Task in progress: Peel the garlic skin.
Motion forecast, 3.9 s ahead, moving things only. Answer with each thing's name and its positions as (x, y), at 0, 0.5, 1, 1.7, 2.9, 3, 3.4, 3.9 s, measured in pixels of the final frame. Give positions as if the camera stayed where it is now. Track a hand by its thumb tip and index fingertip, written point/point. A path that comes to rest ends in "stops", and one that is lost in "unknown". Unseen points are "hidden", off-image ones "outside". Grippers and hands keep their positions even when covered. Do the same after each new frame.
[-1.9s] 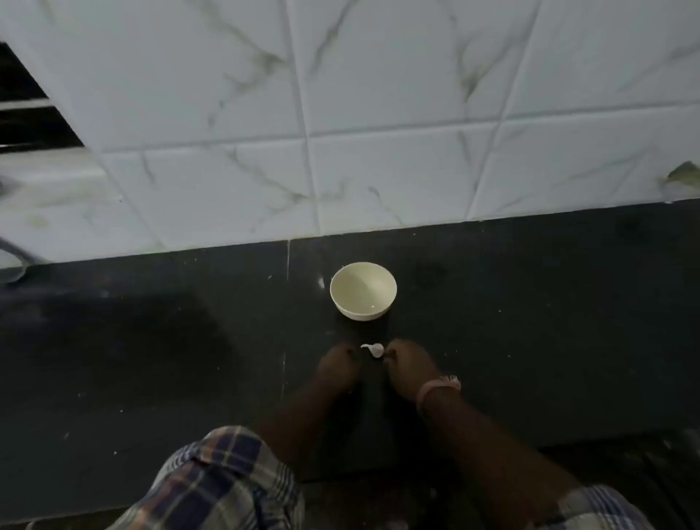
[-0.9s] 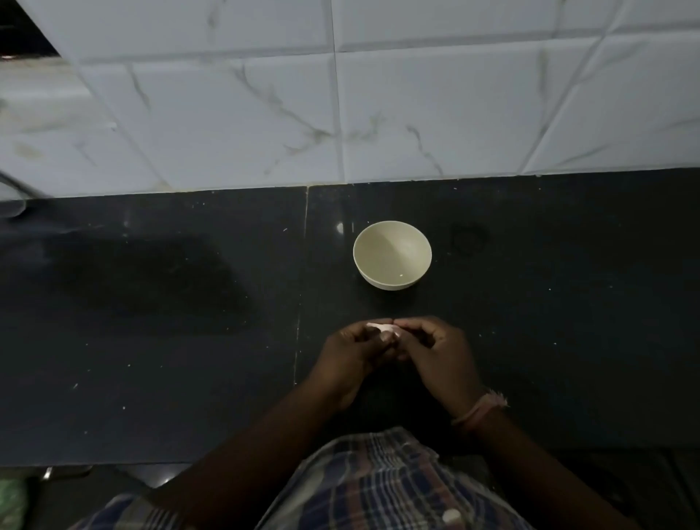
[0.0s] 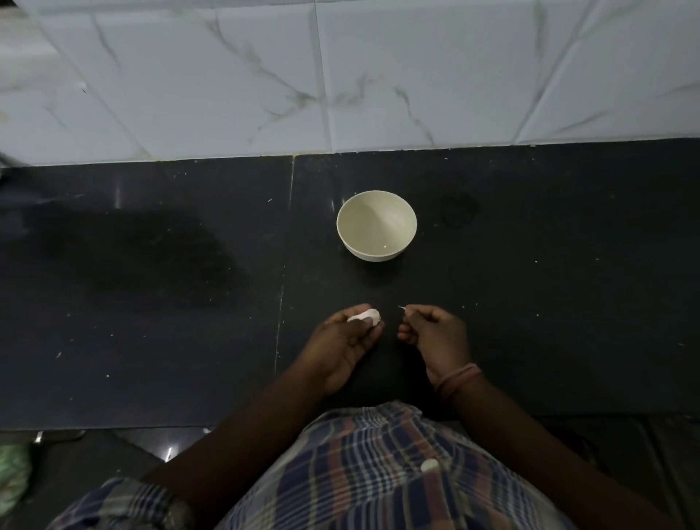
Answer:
white garlic clove: (370, 317) (373, 322) (372, 314) (371, 309) (376, 299) (377, 301) (376, 305) (368, 315)
left hand: (370, 322)/(373, 308) (378, 328)/(377, 315) (374, 328)/(375, 306) (371, 322)/(374, 302) (376, 312)/(376, 287) (376, 314)/(374, 290) (374, 315)/(378, 294) (366, 322)/(372, 307)
right hand: (408, 312)/(404, 312) (409, 315)/(405, 312) (382, 318)/(381, 307) (377, 311)/(383, 307) (380, 302)/(382, 289) (378, 303)/(379, 293) (379, 307)/(377, 300) (392, 317)/(385, 317)

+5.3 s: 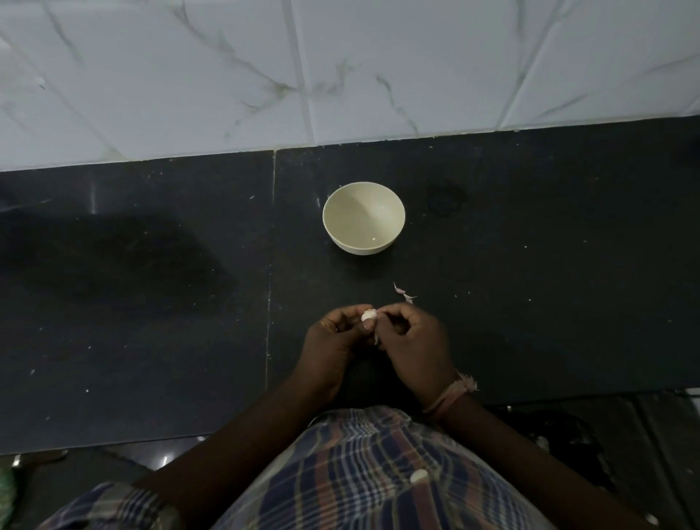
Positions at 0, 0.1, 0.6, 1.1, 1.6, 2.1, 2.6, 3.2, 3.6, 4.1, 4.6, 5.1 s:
white garlic clove: (370, 316) (369, 321) (377, 315) (377, 310) (372, 315) (373, 314) (370, 308) (366, 299) (371, 297) (375, 298) (377, 300) (372, 294)
left hand: (373, 326)/(373, 312) (372, 330)/(373, 320) (376, 321)/(381, 313) (374, 316)/(380, 310) (369, 317)/(374, 309) (363, 317)/(375, 304) (365, 318)/(371, 301) (368, 312)/(367, 294) (370, 304)/(371, 291) (373, 307)/(380, 296) (378, 306)/(388, 297) (373, 301)/(376, 292)
right hand: (376, 316)/(376, 317) (373, 322)/(375, 324) (380, 317)/(384, 318) (385, 312)/(381, 312) (398, 310)/(395, 314) (409, 309)/(407, 305) (377, 311)/(375, 305) (378, 305)/(374, 297) (380, 301)/(377, 297) (379, 299)/(379, 296) (389, 296)/(385, 293) (380, 296)/(377, 293)

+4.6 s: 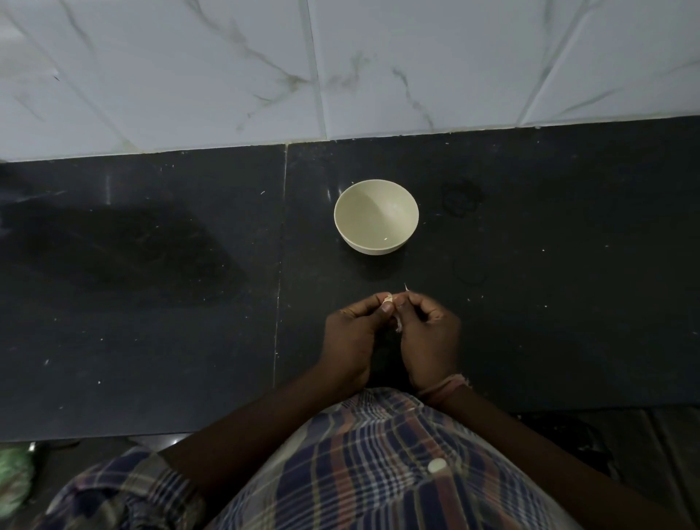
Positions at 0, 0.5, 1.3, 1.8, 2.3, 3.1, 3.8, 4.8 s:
left hand: (389, 309)/(399, 300) (384, 304)/(388, 295) (387, 311)/(391, 302) (391, 312)/(397, 307) (389, 312)/(393, 301) (386, 299)/(395, 303) (396, 311)/(408, 317) (391, 320)/(394, 311)
right hand: (400, 300)/(396, 296) (391, 299)/(388, 296) (391, 306)/(391, 305) (399, 310)/(395, 308) (398, 311)/(397, 307) (398, 304)/(395, 300) (405, 317)/(397, 313) (399, 317)/(395, 314)

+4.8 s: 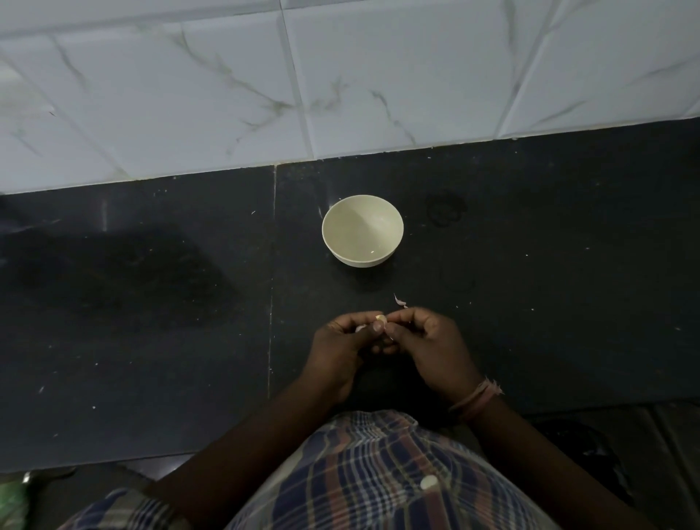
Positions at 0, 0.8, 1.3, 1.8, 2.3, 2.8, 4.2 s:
white garlic clove: (380, 320) (381, 315) (387, 312) (388, 312) (389, 307) (391, 308) (386, 315)
left hand: (379, 329)/(382, 321) (378, 320)/(384, 315) (385, 314)/(393, 310) (389, 313)/(399, 317) (387, 312)/(396, 310) (385, 316)/(387, 312) (383, 326)/(392, 338)
right hand: (387, 326)/(383, 323) (387, 318)/(383, 313) (389, 312)/(386, 311) (391, 314)/(390, 320) (394, 312)/(389, 314) (391, 310)/(390, 307) (382, 319)/(385, 325)

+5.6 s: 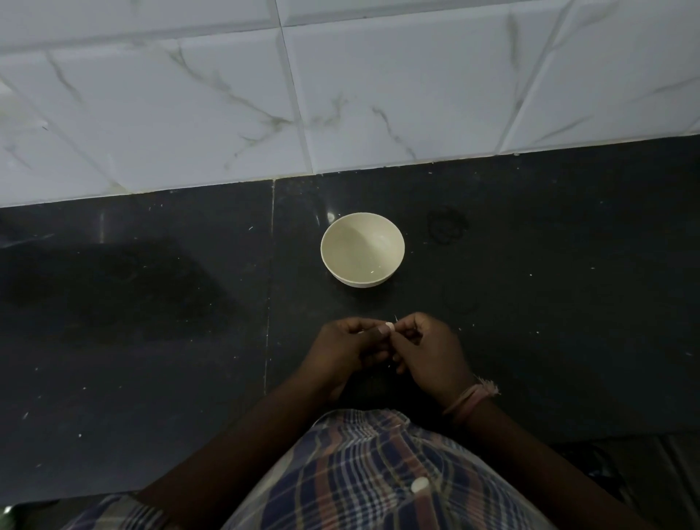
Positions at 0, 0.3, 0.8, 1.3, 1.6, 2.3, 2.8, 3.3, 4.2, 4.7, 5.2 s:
white garlic clove: (389, 327) (395, 334) (411, 335) (407, 337) (405, 338) (418, 337) (415, 333) (401, 334) (384, 336) (389, 335) (387, 329)
left hand: (384, 329)/(392, 329) (391, 337)/(399, 335) (412, 340)/(414, 346) (406, 345)/(405, 346) (402, 346)/(410, 341) (416, 343)/(419, 335) (409, 329)/(419, 333) (396, 342)/(409, 324) (387, 347)/(385, 330) (393, 346)/(389, 328) (388, 339)/(386, 324)
right hand: (389, 330)/(393, 334) (400, 339)/(397, 341) (408, 339)/(402, 330) (403, 336)/(398, 346) (415, 338)/(405, 332) (443, 337)/(439, 334) (449, 341)/(437, 332) (402, 342)/(407, 334) (393, 340)/(390, 332) (395, 336)/(392, 331) (400, 326)/(392, 326)

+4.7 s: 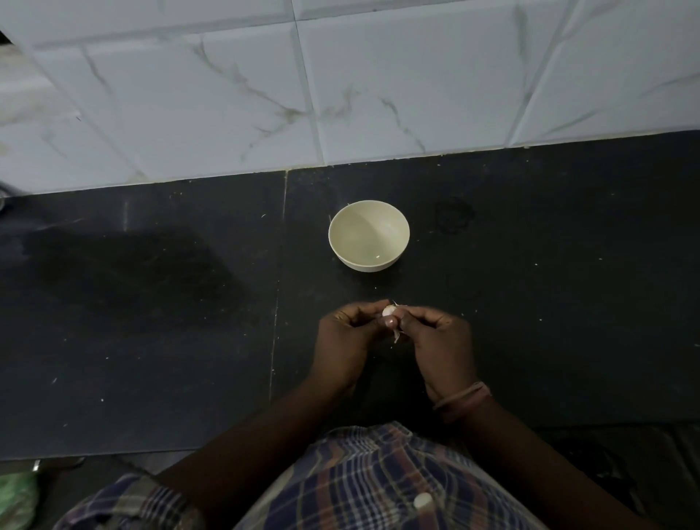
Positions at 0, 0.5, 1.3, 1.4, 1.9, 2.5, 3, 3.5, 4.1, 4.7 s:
white garlic clove: (389, 313) (388, 308) (382, 306) (382, 306) (384, 299) (387, 294) (387, 305) (389, 310) (392, 306) (389, 311)
left hand: (393, 323)/(390, 306) (389, 316)/(388, 303) (384, 315)/(387, 296) (385, 315)/(388, 294) (382, 310)/(386, 287) (384, 304)/(385, 288) (385, 313)/(387, 302) (387, 316)/(390, 305) (389, 310)/(398, 306) (381, 312)/(388, 307)
right hand: (395, 314)/(392, 308) (401, 305)/(393, 305) (394, 301)/(391, 304) (389, 305)/(387, 305) (391, 299)/(386, 300) (391, 295)/(388, 295) (385, 306)/(387, 306) (385, 311)/(387, 320) (393, 312)/(392, 313) (392, 311)/(386, 312)

